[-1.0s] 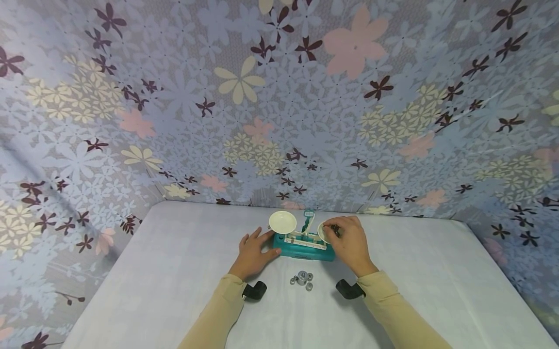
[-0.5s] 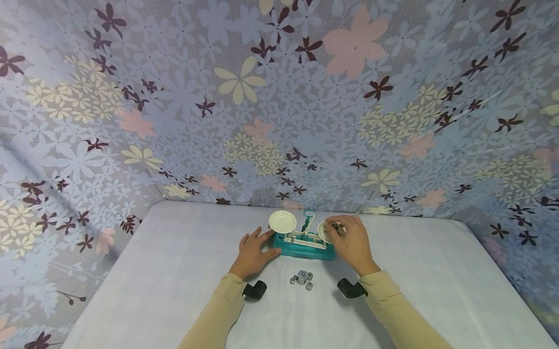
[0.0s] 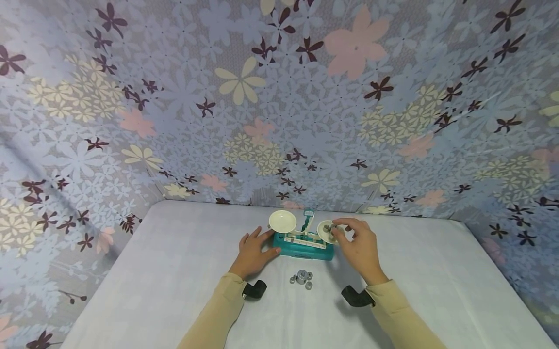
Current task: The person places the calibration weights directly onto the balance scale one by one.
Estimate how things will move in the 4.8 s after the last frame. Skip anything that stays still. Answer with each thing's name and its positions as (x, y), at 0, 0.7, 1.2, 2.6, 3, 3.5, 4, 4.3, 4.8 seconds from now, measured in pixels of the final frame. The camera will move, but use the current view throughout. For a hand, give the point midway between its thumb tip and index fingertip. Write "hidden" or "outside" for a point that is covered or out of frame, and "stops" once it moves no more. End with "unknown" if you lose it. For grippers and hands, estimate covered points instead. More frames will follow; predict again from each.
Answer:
small steel calibration weight: (309, 275) (309, 275) (309, 275) (309, 275) (310, 274) (310, 274) (310, 273) (312, 270) (315, 264)
right hand: (339, 225) (334, 246) (326, 257) (316, 269) (315, 272) (316, 271) (318, 267) (320, 265) (322, 261)

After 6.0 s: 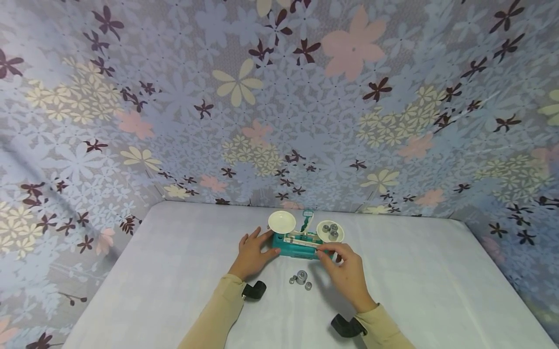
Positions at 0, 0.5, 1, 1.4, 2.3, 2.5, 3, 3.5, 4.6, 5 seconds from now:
small steel calibration weight: (317, 252) (319, 249) (322, 244) (325, 238) stops
right hand: (324, 249) (326, 246) (329, 239) (331, 234) (332, 230) (332, 230) (331, 231) (331, 231) (315, 256) (308, 266)

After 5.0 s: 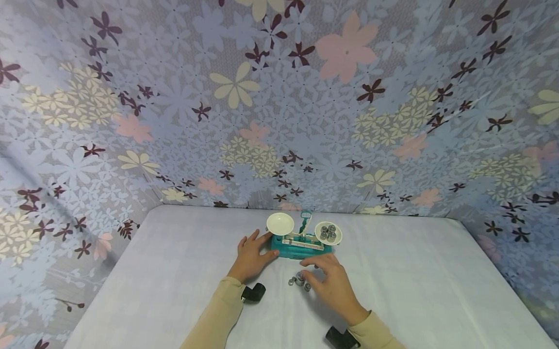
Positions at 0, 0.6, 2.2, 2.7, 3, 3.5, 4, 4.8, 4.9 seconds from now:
large steel calibration weight: (300, 279) (300, 279) (300, 278) (301, 275) (302, 271) (300, 262) (295, 251) (288, 241) (288, 242)
right hand: (307, 266) (304, 273) (306, 274) (307, 269) (308, 266) (306, 257) (301, 247) (297, 235) (296, 235)

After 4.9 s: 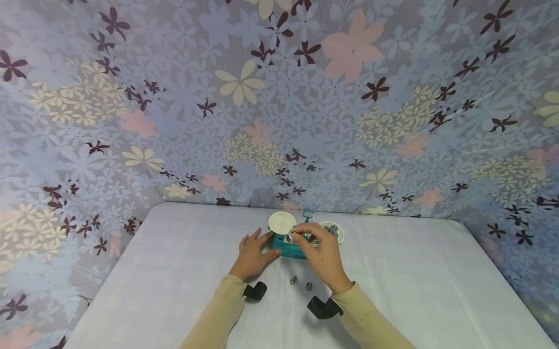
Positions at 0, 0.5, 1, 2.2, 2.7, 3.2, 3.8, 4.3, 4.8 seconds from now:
large steel calibration weight: (290, 238) (287, 234) (282, 219) (277, 215) stops
right hand: (298, 231) (295, 228) (289, 213) (284, 208) (283, 206) (282, 203) (291, 214) (300, 230) (308, 246)

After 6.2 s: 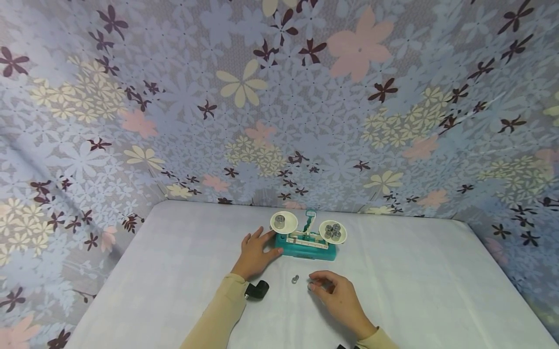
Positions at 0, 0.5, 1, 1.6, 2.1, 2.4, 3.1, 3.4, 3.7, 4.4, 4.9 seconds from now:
small steel calibration weight: (311, 284) (310, 285) (310, 287) (310, 287) (310, 287) (310, 286) (308, 282) (305, 278) (303, 273) (300, 260) (297, 250)
right hand: (315, 280) (316, 281) (316, 282) (317, 280) (317, 279) (317, 279) (316, 276) (313, 272) (310, 268) (306, 255) (304, 246)

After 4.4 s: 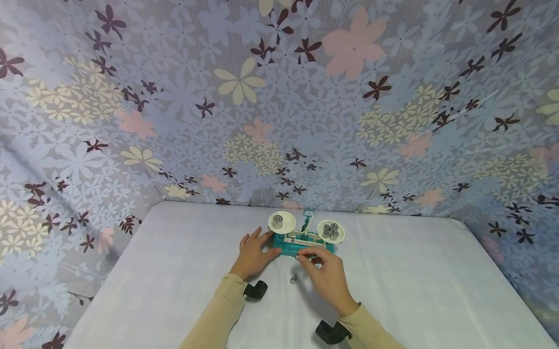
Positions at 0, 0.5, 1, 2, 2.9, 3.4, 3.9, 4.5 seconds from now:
small steel calibration weight: (298, 258) (295, 248) (292, 238) (288, 228) (284, 223) stops
right hand: (304, 254) (302, 245) (300, 236) (295, 224) (291, 221) (291, 216) stops

